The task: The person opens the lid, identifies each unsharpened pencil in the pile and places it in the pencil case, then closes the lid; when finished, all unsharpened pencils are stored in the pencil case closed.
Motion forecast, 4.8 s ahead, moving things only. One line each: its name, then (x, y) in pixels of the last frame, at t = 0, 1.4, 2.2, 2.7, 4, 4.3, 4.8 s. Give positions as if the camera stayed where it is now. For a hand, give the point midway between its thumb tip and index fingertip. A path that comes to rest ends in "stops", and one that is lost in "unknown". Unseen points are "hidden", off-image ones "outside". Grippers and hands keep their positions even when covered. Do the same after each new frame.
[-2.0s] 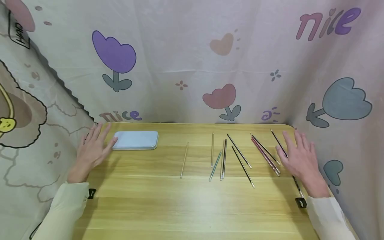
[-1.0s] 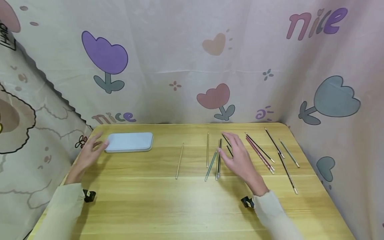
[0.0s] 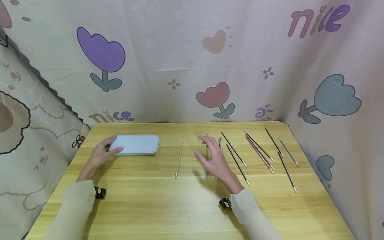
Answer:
light blue pencil case: (134, 145) (162, 150) (167, 151) (166, 152) (168, 154) stops
yellow sharpened pencil: (179, 161) (187, 162) (193, 161) (194, 160) stops
left hand: (112, 142) (139, 150) (143, 153) (143, 153) (144, 155) stops
right hand: (193, 145) (175, 151) (180, 152) (175, 154) (167, 161) stops

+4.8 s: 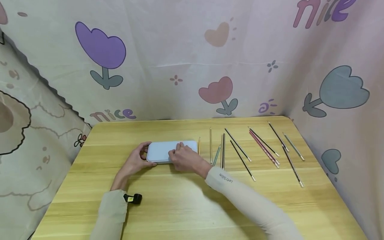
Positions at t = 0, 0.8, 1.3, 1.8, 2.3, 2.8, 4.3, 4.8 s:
light blue pencil case: (172, 152) (171, 152) (171, 152) (171, 151) (172, 151) (172, 147) (173, 144) (173, 143)
right hand: (170, 156) (172, 156) (179, 152) (186, 146) (188, 139) (190, 128) (190, 124) (191, 124)

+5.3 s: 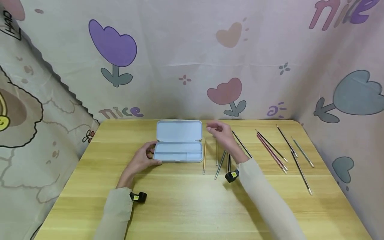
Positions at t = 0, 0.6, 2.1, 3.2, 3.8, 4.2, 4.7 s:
black pencil with eraser: (244, 147) hidden (244, 146) (236, 140) (217, 140) (205, 138) (192, 138)
right hand: (204, 126) (225, 138) (249, 159) (245, 152) (230, 151) (218, 147) (205, 146)

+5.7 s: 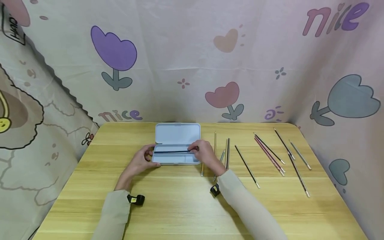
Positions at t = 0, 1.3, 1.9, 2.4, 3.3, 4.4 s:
black pencil with eraser: (247, 166) (247, 166) (247, 166) (247, 166) (245, 165) (217, 155)
right hand: (186, 152) (212, 151) (240, 166) (252, 178) (253, 181) (229, 166)

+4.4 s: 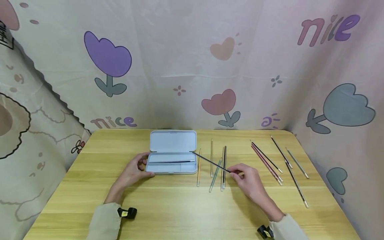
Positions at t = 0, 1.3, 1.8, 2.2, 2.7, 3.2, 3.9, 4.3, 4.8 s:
black pencil with eraser: (214, 163) (174, 158) stops
dark blue pencil with eraser: (225, 167) (225, 167) (225, 167) (225, 167) (225, 167) (225, 167) (232, 163) (231, 163) (235, 156)
right hand: (227, 175) (187, 158) (183, 160) (186, 158) (204, 163) (218, 175) (232, 178) (236, 178) (242, 174)

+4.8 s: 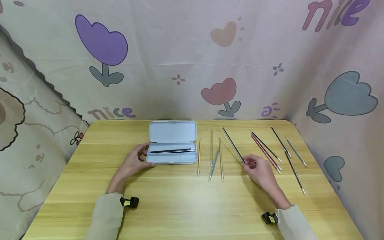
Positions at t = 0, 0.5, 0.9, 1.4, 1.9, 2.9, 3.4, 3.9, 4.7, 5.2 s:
dark blue pencil with eraser: (235, 147) (224, 144) (211, 143) (194, 140) (181, 142) (172, 148) stops
right hand: (242, 164) (233, 160) (220, 158) (206, 150) (195, 146) (185, 146) (186, 146) (198, 146) (216, 162) (218, 168)

